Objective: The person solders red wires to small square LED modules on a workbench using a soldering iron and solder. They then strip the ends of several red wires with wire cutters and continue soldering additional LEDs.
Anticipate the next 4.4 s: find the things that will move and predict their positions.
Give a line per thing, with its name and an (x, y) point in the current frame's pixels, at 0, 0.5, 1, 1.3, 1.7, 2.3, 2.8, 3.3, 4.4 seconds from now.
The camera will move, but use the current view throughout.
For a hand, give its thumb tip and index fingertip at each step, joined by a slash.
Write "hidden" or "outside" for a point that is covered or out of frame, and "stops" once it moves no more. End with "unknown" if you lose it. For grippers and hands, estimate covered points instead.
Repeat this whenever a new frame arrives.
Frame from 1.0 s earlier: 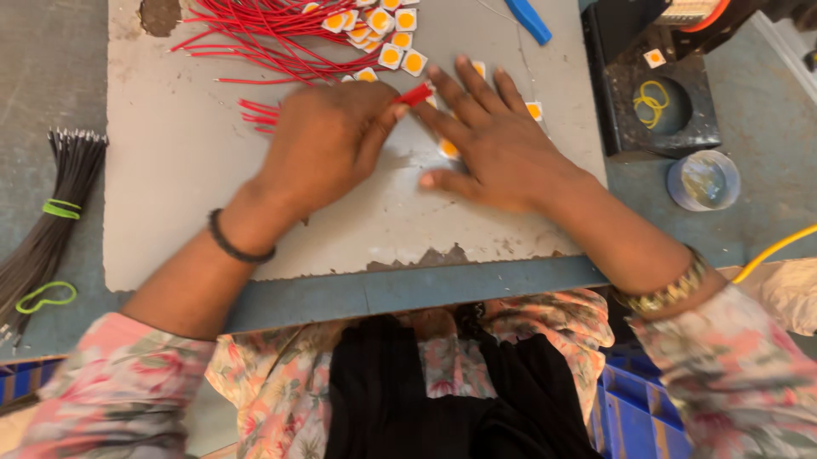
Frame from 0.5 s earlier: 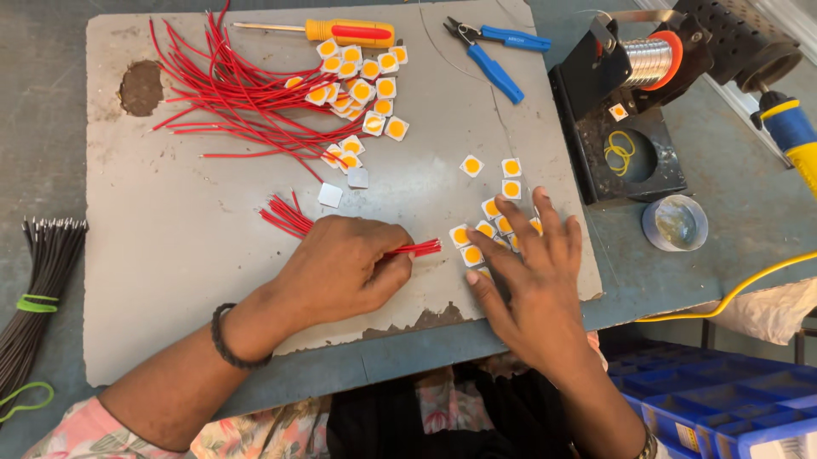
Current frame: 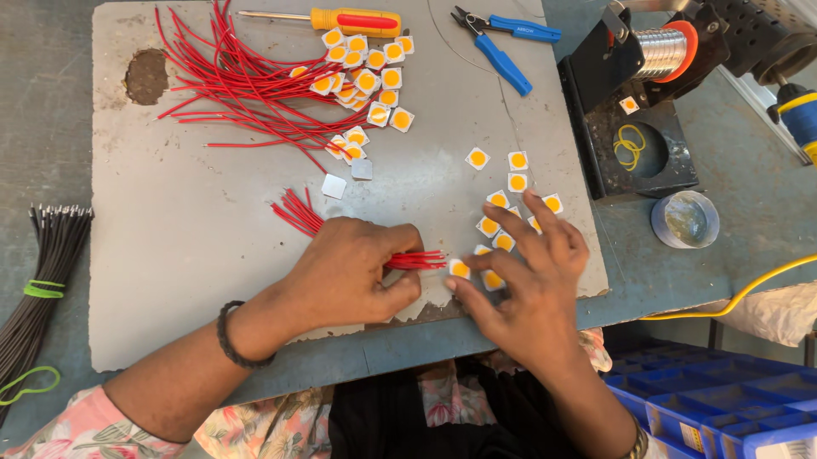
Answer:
bundle of short red wires: (357, 249) (371, 272) (371, 277) (371, 277) (376, 271) (378, 267) (385, 275) stops
yellow and blue soldering iron: (798, 117) (798, 117) (798, 117) (798, 117) (808, 212) outside (642, 350) (624, 346) (624, 346)
left hand: (411, 276)/(406, 261) (433, 307)/(435, 280) (417, 310)/(421, 284) (418, 306)/(424, 282) (425, 312)/(436, 274) (428, 306)/(432, 273) (424, 296)/(429, 280) stops
right hand: (456, 281)/(466, 263) (468, 291)/(466, 271) (507, 295)/(508, 273) (756, 259)/(760, 229) outside/(805, 141) outside/(816, 332) (644, 323)/(654, 320) (622, 312)/(632, 312) (621, 315)/(628, 318)

